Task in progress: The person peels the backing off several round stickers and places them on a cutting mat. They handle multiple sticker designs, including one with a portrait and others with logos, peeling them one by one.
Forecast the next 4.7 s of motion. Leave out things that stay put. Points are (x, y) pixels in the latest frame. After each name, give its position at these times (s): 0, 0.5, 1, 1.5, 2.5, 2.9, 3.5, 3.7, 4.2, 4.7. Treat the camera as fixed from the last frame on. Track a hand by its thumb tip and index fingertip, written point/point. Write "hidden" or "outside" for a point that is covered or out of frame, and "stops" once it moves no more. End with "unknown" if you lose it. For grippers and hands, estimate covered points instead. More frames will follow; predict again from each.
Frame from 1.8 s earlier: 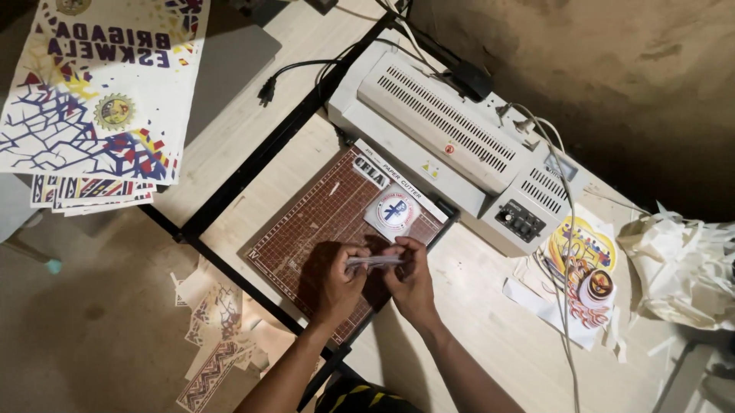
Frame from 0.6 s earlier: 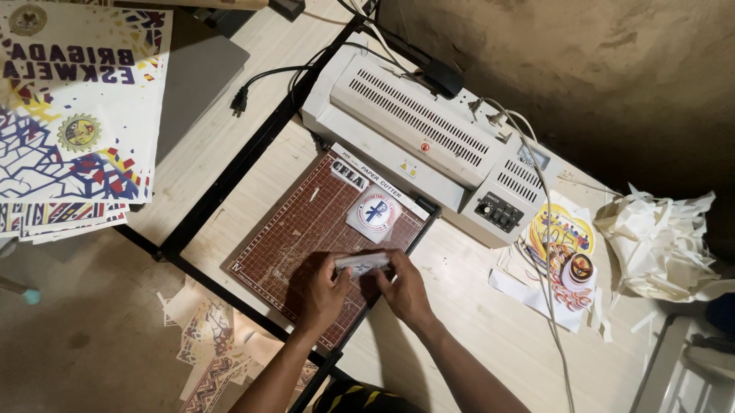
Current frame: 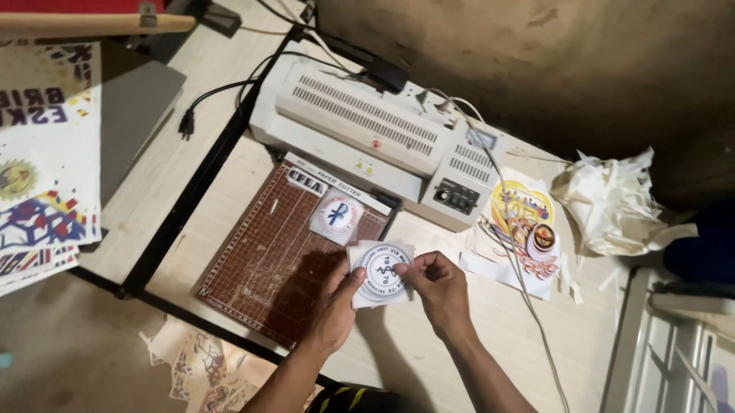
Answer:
stack of white stickers with navy medical seal: (380, 273) (385, 271) (397, 277) (398, 273) (400, 268) (394, 272) (398, 272) stops
left hand: (361, 270)/(371, 255) (363, 268)/(376, 259) (376, 271)/(390, 262) (369, 266)/(386, 258) (367, 269)/(382, 257) (368, 268)/(382, 259) (370, 268)/(388, 258) stops
right hand: (400, 269)/(410, 269) (456, 254)/(462, 241) (418, 266)/(418, 267) (421, 269)/(423, 274) (447, 255)/(449, 252) (433, 266)/(431, 252) (427, 262)/(421, 266) (419, 267)/(421, 268) (427, 260)/(418, 257) (426, 257)/(426, 257)

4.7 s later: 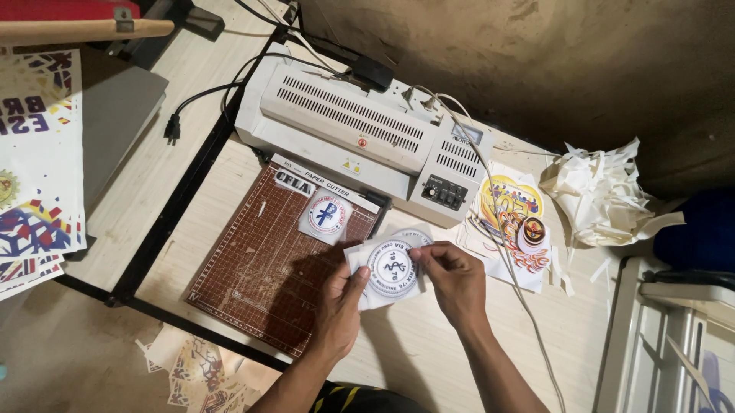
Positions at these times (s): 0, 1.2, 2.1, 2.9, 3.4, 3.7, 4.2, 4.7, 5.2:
left hand: (364, 270)/(377, 259) (362, 267)/(376, 257) (351, 265)/(363, 256) (357, 267)/(369, 255) (364, 268)/(375, 258) (363, 268)/(374, 256) (363, 268)/(374, 256) (362, 269)/(375, 258) (348, 266)/(361, 256)
right hand: (416, 255)/(415, 254) (414, 255)/(409, 257) (447, 243)/(450, 236) (430, 250)/(434, 245) (414, 257)/(414, 251) (421, 254)/(423, 250) (420, 254)/(417, 249) (414, 255)/(410, 258) (467, 236)/(471, 231)

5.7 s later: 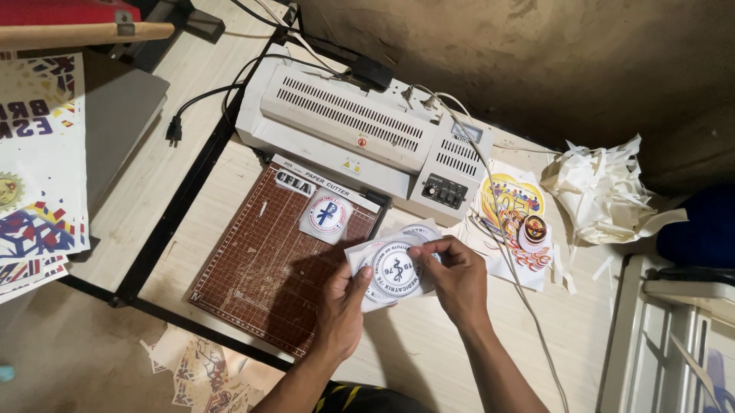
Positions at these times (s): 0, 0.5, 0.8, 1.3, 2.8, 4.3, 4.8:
stack of white stickers with navy medical seal: (394, 267) (393, 265) (393, 260) (390, 266) (393, 261) (390, 261) (410, 262)
left hand: (367, 268)/(381, 257) (365, 268)/(374, 255) (358, 268)/(366, 254) (361, 268)/(369, 255) (360, 267)/(370, 257) (357, 264)/(369, 253) (380, 257)/(389, 244)
right hand: (416, 252)/(418, 250) (418, 249)/(418, 247) (432, 246)/(435, 242) (413, 252)/(413, 246) (429, 247)/(431, 247) (427, 247)/(425, 247) (452, 246)/(443, 241)

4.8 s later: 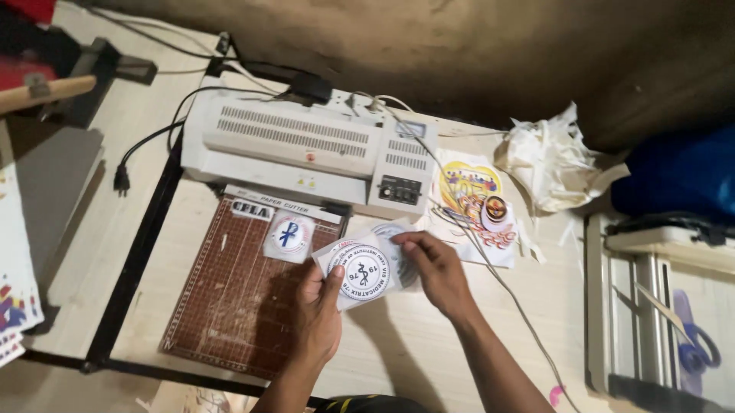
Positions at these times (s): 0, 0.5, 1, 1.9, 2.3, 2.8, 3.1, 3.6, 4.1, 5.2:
stack of white stickers with navy medical seal: (370, 268) (385, 264) (403, 269) (413, 269) (390, 270) (387, 276) (384, 269) (374, 273) (411, 253) (382, 264)
white sticker with blue Chi-Rho and red lettering: hidden hidden hidden hidden hidden hidden hidden hidden (357, 276) (295, 252)
left hand: (338, 269)/(346, 254) (358, 263)/(370, 252) (383, 266)/(395, 258) (385, 264)/(402, 256) (363, 263)/(379, 255) (362, 270)/(378, 262) (350, 270)/(368, 260) (346, 273)/(362, 262) (336, 270)/(354, 260) (286, 248)/(281, 241)
right hand: (408, 245)/(398, 242) (415, 249)/(412, 251) (447, 257)/(440, 251) (436, 257)/(436, 257) (465, 243)/(472, 237) (405, 259)/(408, 262) (411, 252)/(407, 251) (403, 260)/(399, 251) (419, 244)/(435, 220) (392, 249)/(397, 227)

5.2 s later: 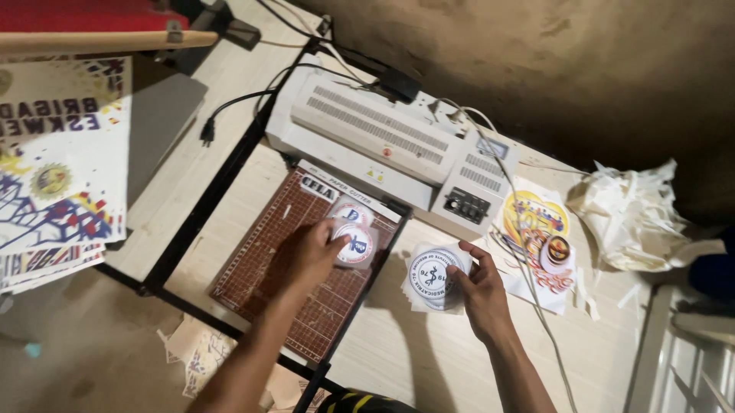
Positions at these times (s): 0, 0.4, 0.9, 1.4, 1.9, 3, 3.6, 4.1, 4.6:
stack of white stickers with navy medical seal: (435, 279) (421, 282) (379, 268) (359, 284) (357, 287) (361, 282) (345, 283) (290, 222) (301, 221)
white sticker with blue Chi-Rho and red lettering: (354, 244) (352, 230) stops
left hand: (347, 238)/(342, 230) (364, 224)/(364, 213) (373, 278)/(373, 261) (347, 289)/(339, 270) (356, 295)/(345, 268) (336, 267)/(336, 271) (329, 278)/(329, 278) (276, 213)/(273, 200) (260, 221)/(267, 217)
right hand: (450, 267)/(459, 246) (435, 271)/(443, 250) (397, 271)/(399, 260) (368, 289)/(371, 266) (369, 288)/(365, 276) (367, 292)/(365, 283) (357, 293)/(357, 284) (358, 307)/(351, 299) (320, 307)/(317, 285)

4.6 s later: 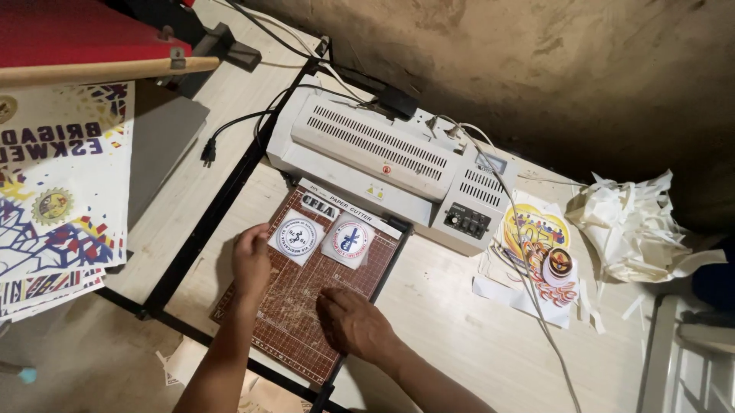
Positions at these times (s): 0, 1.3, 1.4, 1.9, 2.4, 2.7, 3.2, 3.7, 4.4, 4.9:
stack of round black-and-gold stickers: (558, 265) (558, 265) (558, 265) (571, 260) (562, 263) (564, 267) (581, 273) (531, 323) (493, 327) (468, 312)
left hand: (263, 234)/(270, 229) (464, 357)/(466, 323) (464, 353)/(465, 324) (529, 365)/(535, 347) (553, 352)/(559, 339) (542, 348)/(546, 336) (520, 315)/(523, 317) (530, 298)/(551, 310) (503, 327)/(518, 318) (463, 307)/(478, 297)
right hand: (324, 321)/(321, 299) (456, 364)/(452, 364) (488, 351)/(486, 347) (562, 285)/(586, 246) (565, 284)/(579, 255) (568, 282)/(584, 255) (577, 282)/(594, 265) (542, 345)/(563, 300) (508, 343)/(534, 309) (490, 315)/(499, 312)

